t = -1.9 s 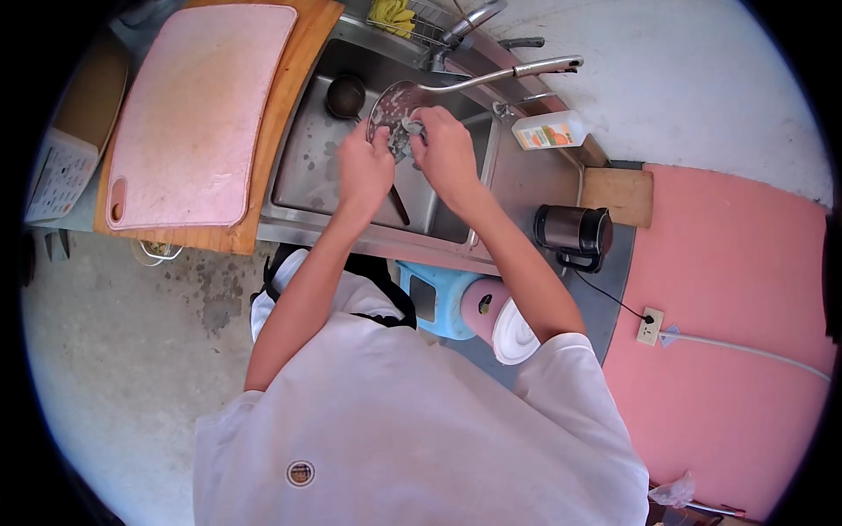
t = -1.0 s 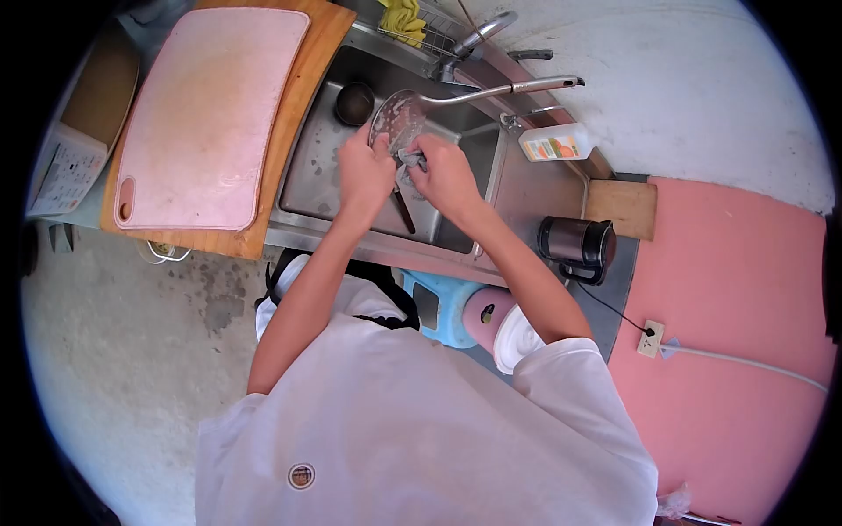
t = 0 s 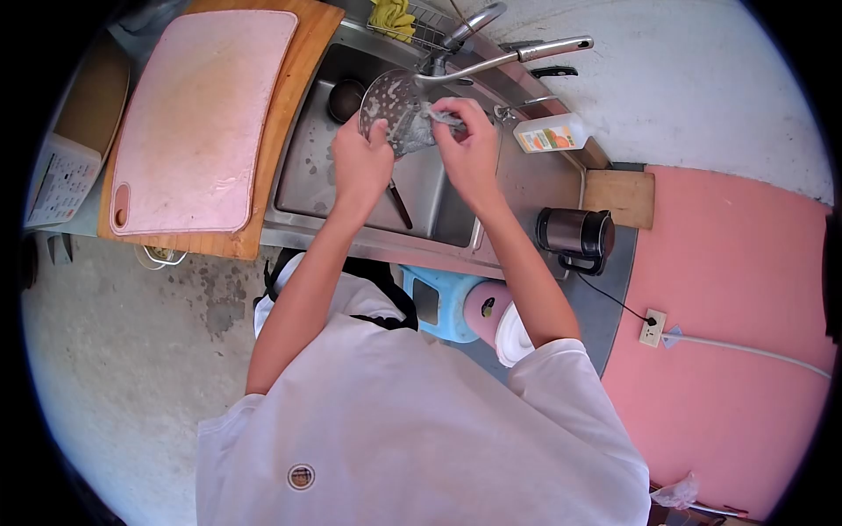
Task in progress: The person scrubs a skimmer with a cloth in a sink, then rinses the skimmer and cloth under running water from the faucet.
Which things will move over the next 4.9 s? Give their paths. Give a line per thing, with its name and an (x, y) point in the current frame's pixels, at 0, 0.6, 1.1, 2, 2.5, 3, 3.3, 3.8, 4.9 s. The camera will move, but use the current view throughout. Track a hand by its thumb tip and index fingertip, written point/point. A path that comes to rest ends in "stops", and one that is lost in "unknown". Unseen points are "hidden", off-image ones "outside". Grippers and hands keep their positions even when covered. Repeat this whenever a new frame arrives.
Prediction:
perforated metal skimmer: (397, 103) (407, 100) (401, 104) (408, 115) (409, 112) (407, 117) (413, 112) (414, 129) (442, 123)
small grey dishcloth: (442, 120) (420, 134) (412, 133) (410, 148) (425, 146) (412, 143) (405, 133) (408, 159) (433, 148)
left hand: (383, 123)/(386, 118) (397, 119)/(398, 115) (390, 132)/(394, 125) (390, 135)/(393, 134) (399, 130)/(401, 129) (390, 133)/(389, 140) (389, 120)/(398, 143) (390, 119)/(399, 135) (417, 112)/(423, 130)
right hand: (437, 124)/(438, 108) (421, 147)/(424, 131) (416, 137)/(421, 123) (416, 150)/(416, 137) (424, 150)/(429, 139) (416, 148)/(417, 134) (410, 136)/(414, 122) (418, 160)/(420, 149) (443, 155)/(446, 137)

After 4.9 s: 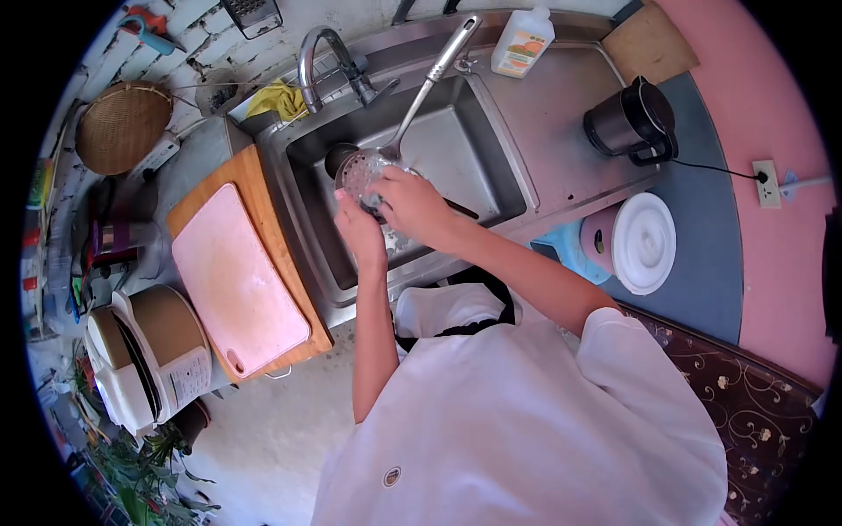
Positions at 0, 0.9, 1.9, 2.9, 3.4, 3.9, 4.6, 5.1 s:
perforated metal skimmer: (368, 168) (401, 170) (402, 163) (393, 165) (387, 183) (406, 217) (417, 212) (407, 213)
small grey dishcloth: (375, 197) (476, 108) (498, 154) (406, 147) (413, 190) (414, 231) (405, 219) (409, 212)
left hand: (336, 189)/(365, 183) (407, 200)/(398, 190) (381, 182)/(380, 186) (384, 182)/(377, 173) (392, 193)/(374, 192) (398, 229)/(387, 200) (411, 220)/(404, 190) (408, 221)/(393, 197)
right hand: (388, 194)/(377, 179) (464, 115)/(466, 96) (493, 147)/(483, 143) (413, 154)/(405, 143) (413, 196)/(409, 184) (411, 236)/(412, 228) (401, 221)/(402, 214) (404, 218)/(405, 210)

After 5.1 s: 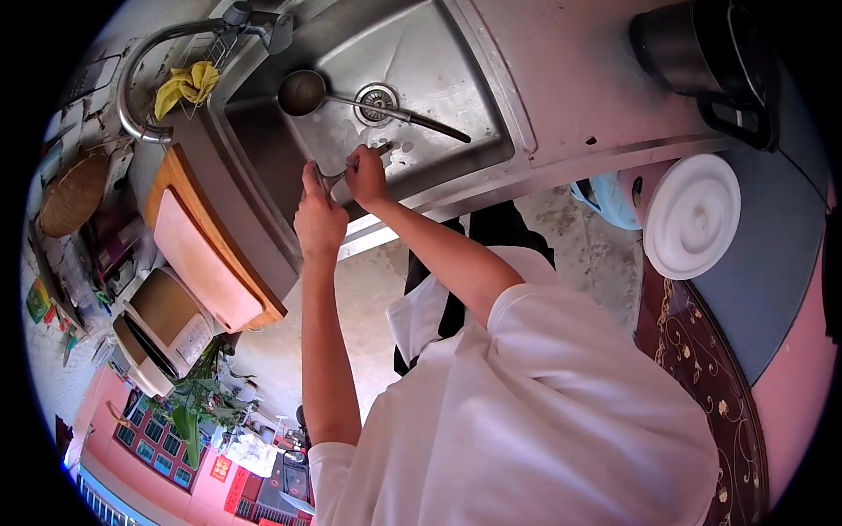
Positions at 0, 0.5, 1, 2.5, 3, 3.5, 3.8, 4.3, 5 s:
perforated metal skimmer: (329, 183) (322, 183) (298, 180) (174, 211) (179, 239) (167, 251) (164, 252) (151, 249) (137, 265)
small grey dishcloth: (353, 162) (340, 176) (346, 160) (160, 246) (134, 264) (121, 272) (120, 259) (122, 234) (126, 261)
left hand: (329, 195)/(310, 166) (327, 199)/(307, 165) (274, 216)/(280, 180) (205, 216)/(192, 202) (198, 237)/(194, 237) (190, 252)/(180, 245) (183, 255)/(176, 242) (172, 260)/(149, 238) (152, 283)/(134, 252)
right hand: (347, 170)/(346, 162) (331, 174)/(338, 169) (353, 173)/(343, 158) (167, 249)/(142, 246) (142, 262)/(123, 267) (135, 273)/(115, 280) (144, 270)/(122, 276) (136, 245)/(117, 244) (129, 263)/(112, 256)

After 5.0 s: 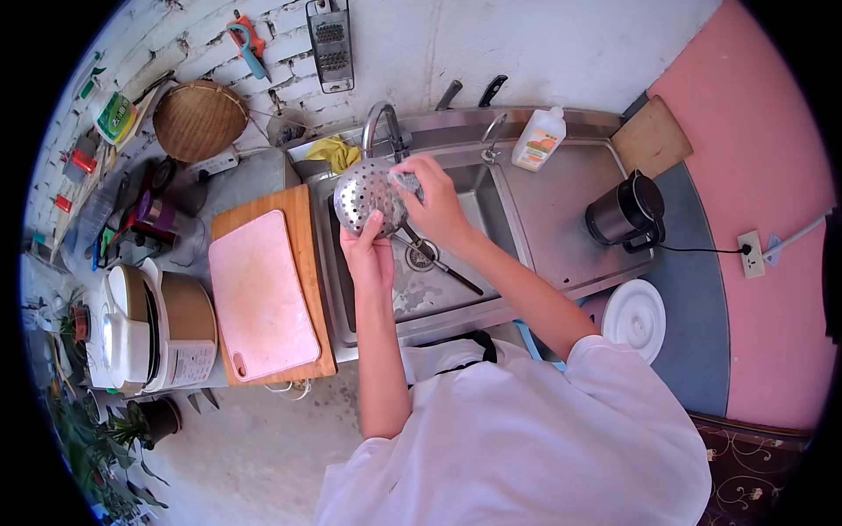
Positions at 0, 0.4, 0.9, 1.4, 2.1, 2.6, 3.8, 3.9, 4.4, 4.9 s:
perforated metal skimmer: (368, 197) (384, 214) (388, 205) (381, 205) (388, 203) (406, 213) (423, 222) (421, 220) (429, 220) (433, 227)
small grey dishcloth: (405, 181) (406, 189) (397, 237) (423, 234) (422, 241) (447, 228) (469, 232) (465, 243) (476, 222) (476, 226)
left hand: (381, 214)/(362, 191) (366, 199)/(378, 193) (364, 212)/(382, 201) (342, 206)/(362, 190) (353, 211)/(370, 195) (379, 223)/(392, 206) (400, 231)/(402, 215) (401, 229)/(404, 214) (406, 230)/(407, 216) (413, 237)/(414, 224)
right hand: (399, 185)/(400, 170) (400, 192)/(398, 175) (409, 240)/(394, 222) (428, 241)/(413, 228) (420, 240)/(423, 223) (441, 230)/(445, 218) (464, 234)/(466, 227) (460, 243)/(462, 235) (470, 223)/(471, 219) (470, 226)/(472, 220)

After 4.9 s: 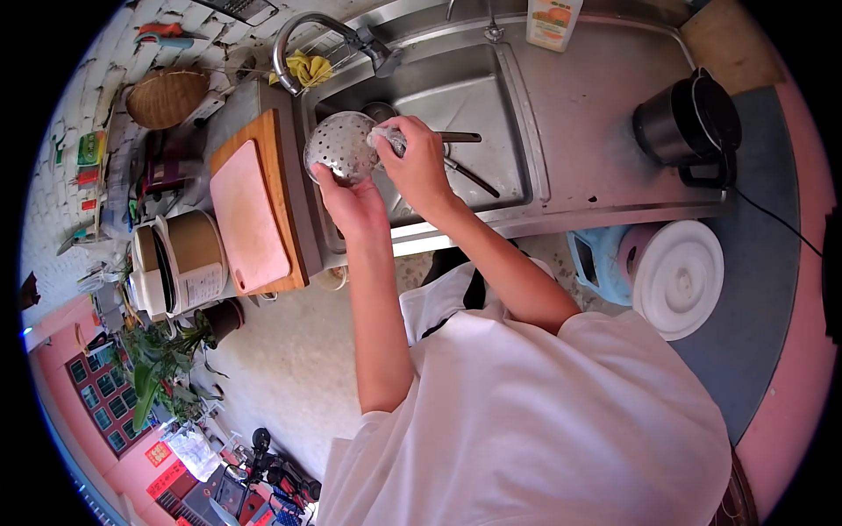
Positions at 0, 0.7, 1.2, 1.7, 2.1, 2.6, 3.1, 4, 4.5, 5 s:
perforated metal skimmer: (343, 146) (348, 151) (342, 157) (344, 162) (332, 165) (305, 175) (282, 186) (284, 180) (276, 180) (293, 173)
small grey dishcloth: (388, 139) (378, 155) (374, 167) (375, 130) (355, 152) (309, 137) (292, 158) (310, 139) (302, 161) (298, 165)
left hand: (309, 168)/(322, 147) (329, 164)/(342, 145) (318, 170)/(330, 152) (317, 178)/(326, 160) (310, 179)/(321, 161) (291, 188)/(300, 171) (275, 197)/(282, 183) (271, 195)/(279, 178) (264, 194)/(276, 171) (278, 180)/(284, 165)
right hand: (378, 142)/(383, 132) (382, 157)/(374, 144) (374, 169)/(371, 157) (374, 134)/(371, 125) (351, 155)/(349, 144) (306, 142)/(306, 135) (290, 160)/(285, 151) (305, 139)/(304, 130) (290, 161)/(296, 155) (292, 160)/(290, 152)

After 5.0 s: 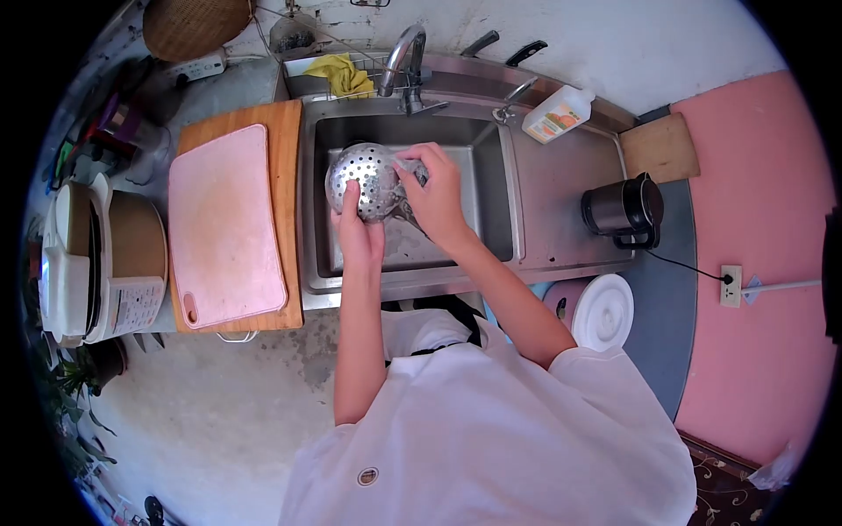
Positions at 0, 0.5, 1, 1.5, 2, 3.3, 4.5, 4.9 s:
perforated metal skimmer: (366, 179) (345, 169) (329, 170) (318, 161) (318, 163) (319, 170) (334, 171) (339, 169)
small grey dishcloth: (409, 172) (377, 180) (361, 158) (344, 173) (356, 169) (348, 205) (387, 196) (387, 190)
left hand: (351, 180)/(345, 167) (333, 174)/(330, 163) (306, 170)/(319, 160) (294, 168)/(314, 153) (292, 167)/(310, 150) (298, 178)/(313, 164) (296, 178)/(312, 161) (301, 176)/(317, 156)
right hand: (403, 165)/(405, 155) (372, 175)/(375, 168) (359, 163)/(353, 149) (346, 178)/(338, 165) (350, 186)/(342, 171) (344, 196)/(348, 180) (378, 196)/(384, 187) (376, 187)/(387, 179)

